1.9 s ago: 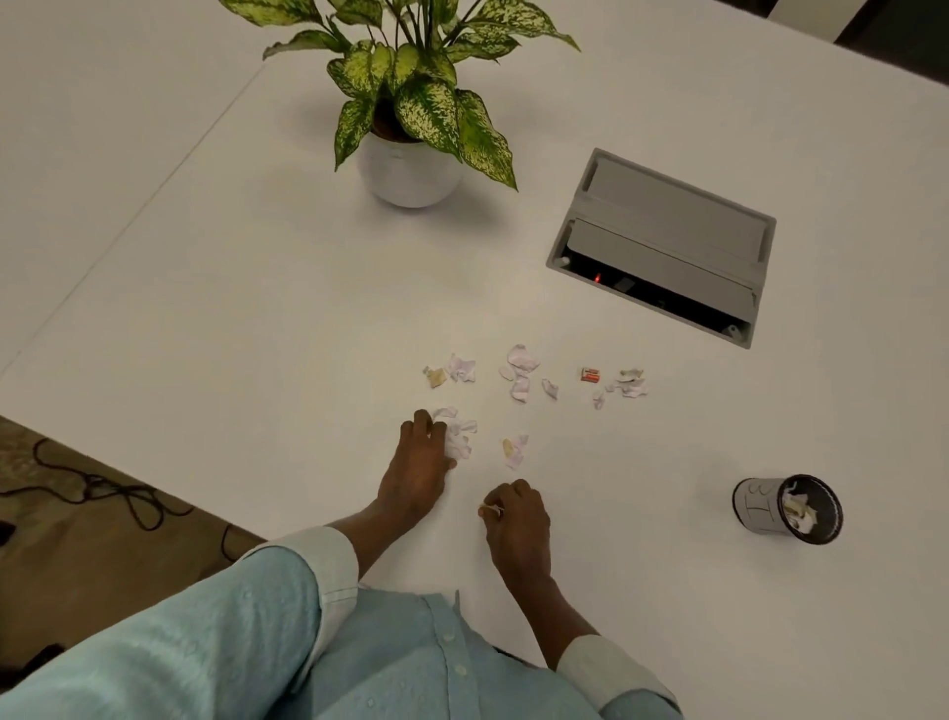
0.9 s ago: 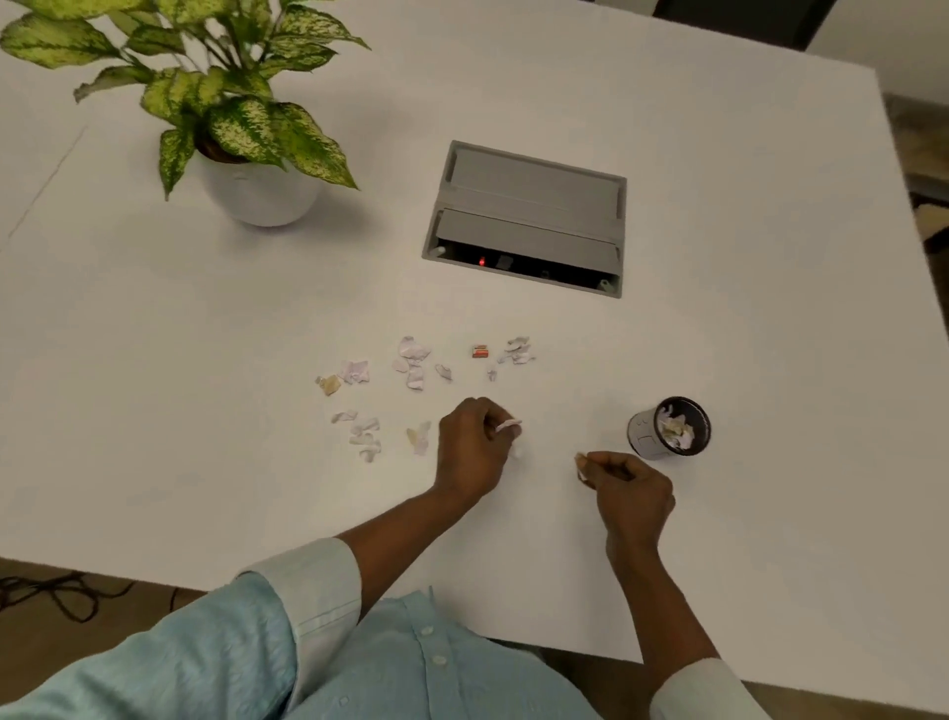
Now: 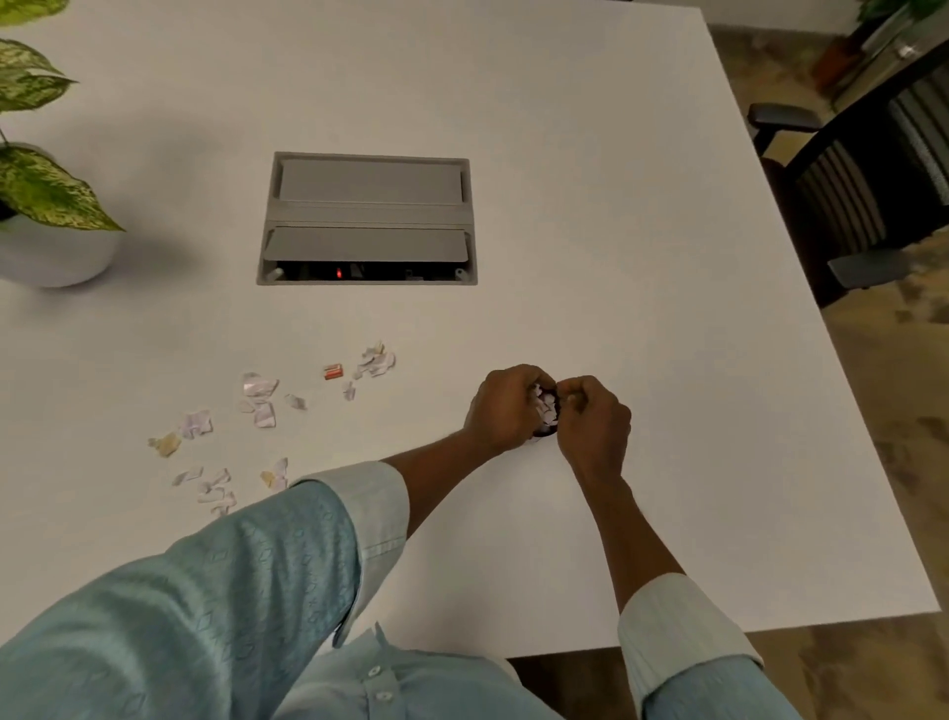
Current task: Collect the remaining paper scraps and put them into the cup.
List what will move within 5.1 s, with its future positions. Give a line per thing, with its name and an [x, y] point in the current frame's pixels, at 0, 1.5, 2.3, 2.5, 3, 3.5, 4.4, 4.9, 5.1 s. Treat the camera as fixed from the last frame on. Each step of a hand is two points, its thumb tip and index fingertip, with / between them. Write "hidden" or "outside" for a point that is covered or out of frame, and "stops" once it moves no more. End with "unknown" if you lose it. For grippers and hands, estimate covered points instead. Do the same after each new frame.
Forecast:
bunch of small white paper scraps: [212, 487] [212, 487] [239, 492] [245, 493] [262, 497] [393, 449] [542, 408] hidden hidden
pale yellow and white paper scraps: [276, 475] hidden hidden hidden hidden [438, 460] hidden hidden hidden
left hand: [525, 404]/[548, 393] [302, 508]/[296, 486] [229, 500]/[218, 464] [221, 493]/[227, 490] [243, 508]/[251, 504] [384, 451]/[390, 449] [531, 399]/[536, 365] [418, 501]/[411, 431] [411, 521]/[408, 433]
right hand: [583, 404]/[564, 394] [391, 464]/[394, 446] [276, 494]/[259, 475] [299, 504]/[280, 499] [313, 513]/[309, 507] [440, 467]/[438, 459] [572, 409]/[558, 391] [506, 432]/[523, 400] [503, 428]/[521, 403]

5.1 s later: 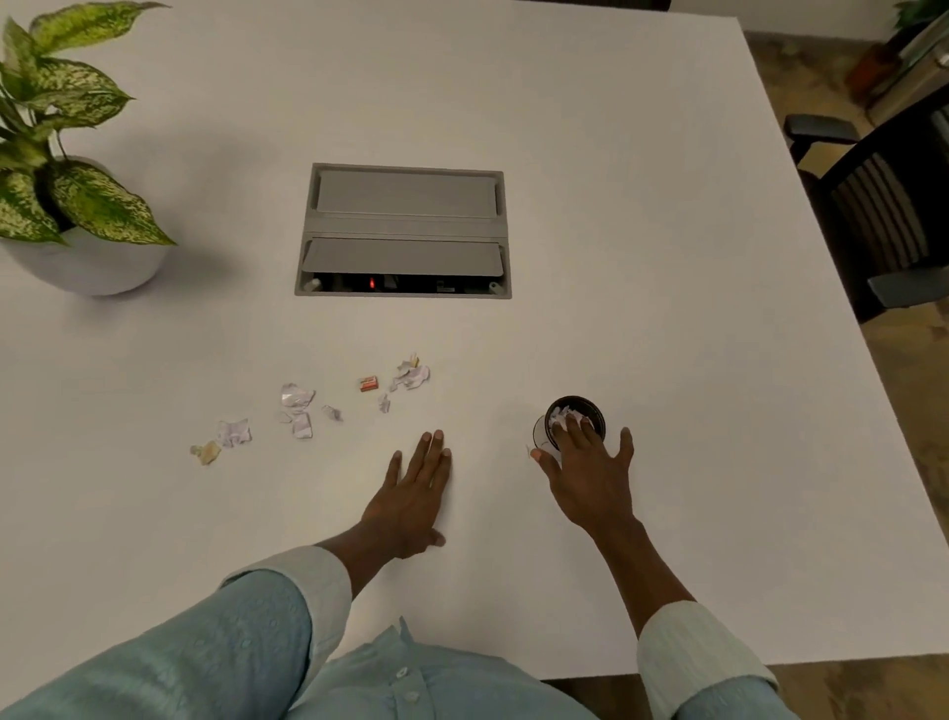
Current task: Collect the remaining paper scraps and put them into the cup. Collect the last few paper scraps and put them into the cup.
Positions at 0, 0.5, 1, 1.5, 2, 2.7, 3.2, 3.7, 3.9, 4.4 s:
red wrapper with paper bits: [369, 384] [369, 384] [369, 384] [369, 384] [369, 384] hidden hidden [430, 417] [486, 409] [569, 418]
bunch of crumpled printed paper scraps: [411, 373] [411, 373] [411, 373] [411, 373] [411, 373] [410, 376] [396, 388] [476, 418] [536, 423] [585, 427]
left hand: [445, 536]/[443, 449] [435, 548]/[440, 449] [438, 545]/[440, 449] [438, 545]/[440, 447] [430, 507]/[431, 454] [392, 413]/[363, 367] [372, 396]/[380, 389] [431, 418]/[436, 409] [495, 410]/[499, 400] [561, 422]/[577, 407]
right hand: [542, 448]/[558, 422] [527, 509]/[511, 473] [542, 534]/[524, 507] [558, 436]/[550, 433] [565, 428]/[553, 416] [392, 392]/[416, 351] [401, 391]/[395, 386] [462, 418]/[458, 416] [517, 418]/[518, 417] [607, 423]/[600, 415]

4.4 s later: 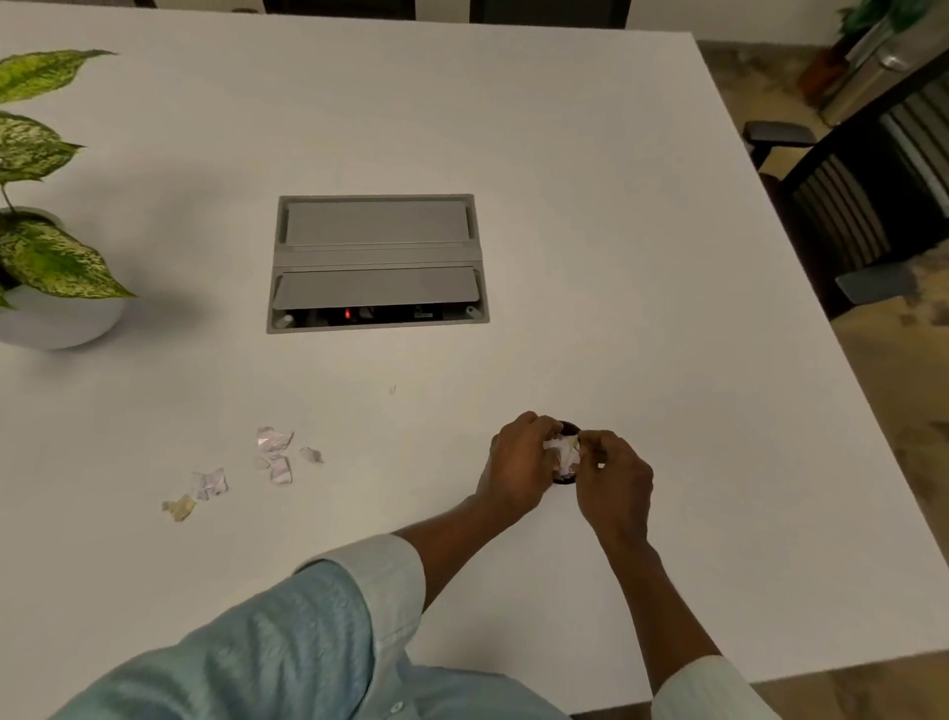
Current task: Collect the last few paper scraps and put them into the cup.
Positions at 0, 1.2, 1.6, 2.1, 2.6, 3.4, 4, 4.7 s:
left hand: [545, 451]/[560, 434] [415, 598]/[382, 457] [408, 590]/[383, 460] [408, 586]/[385, 460] [417, 592]/[388, 457] [369, 574]/[365, 497] [280, 558]/[269, 552] [236, 498]/[177, 476]
right hand: [592, 449]/[584, 440] [483, 427]/[478, 423] [415, 404]/[403, 391] [405, 406]/[398, 400] [447, 454]/[440, 446] [550, 464]/[537, 456] [345, 509]/[339, 493] [276, 482]/[251, 435]

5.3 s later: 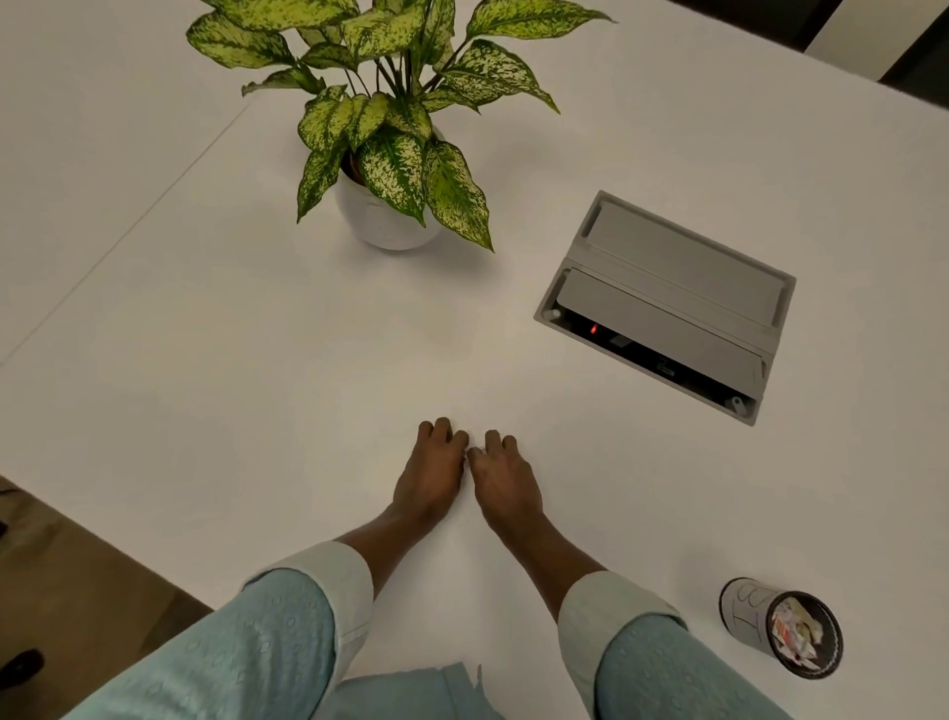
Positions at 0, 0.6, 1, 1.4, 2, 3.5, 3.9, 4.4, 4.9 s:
yellow and white crumpled paper scraps: [479, 477] [532, 532] [709, 624] [811, 641] [812, 634] hidden hidden hidden hidden
bunch of pinkish white paper scraps: [525, 483] [559, 550] [742, 654] [844, 663] [829, 634] hidden hidden hidden hidden
left hand: [453, 452]/[460, 455] [538, 535]/[534, 538] [715, 629]/[710, 628] [803, 647]/[803, 642] [801, 653]/[823, 613] [573, 706]/[602, 575] [570, 708]/[600, 575] [558, 703]/[583, 579] [565, 681]/[574, 592]
right hand: [490, 491]/[480, 475] [560, 561]/[561, 554] [724, 648]/[741, 653] [836, 670]/[847, 671] [872, 672]/[863, 639] [778, 653]/[807, 628] [776, 657]/[804, 635] [594, 560]/[586, 546] [523, 538]/[503, 526]

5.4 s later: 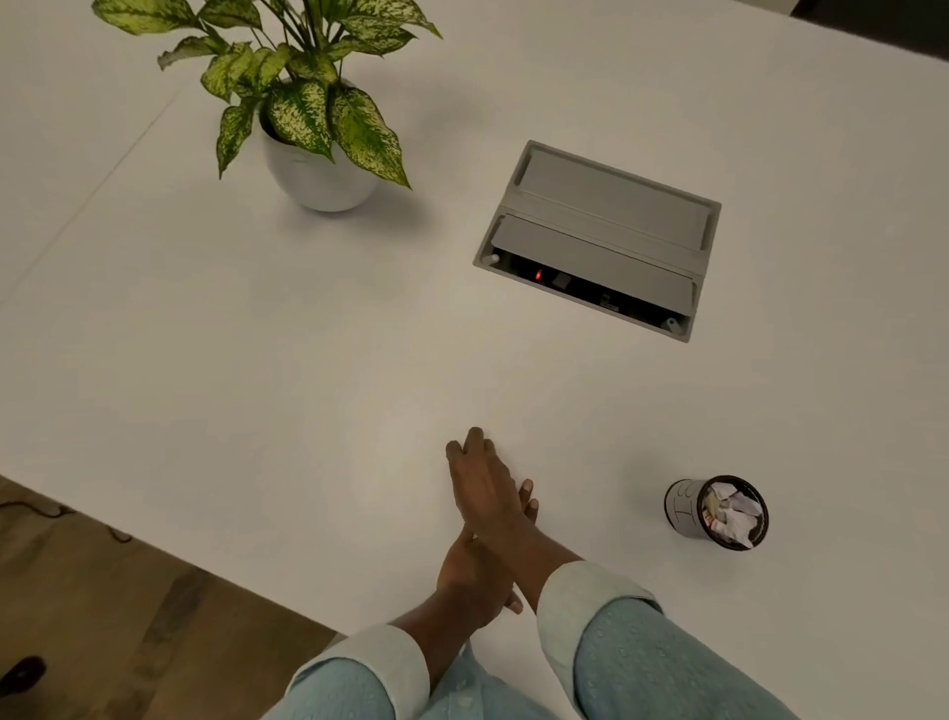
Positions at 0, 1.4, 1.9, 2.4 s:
left hand: [516, 550]/[505, 532] [526, 608]/[529, 500] stops
right hand: [475, 482]/[461, 472] [781, 545]/[767, 522] [684, 533]/[717, 500] [682, 524]/[716, 495]

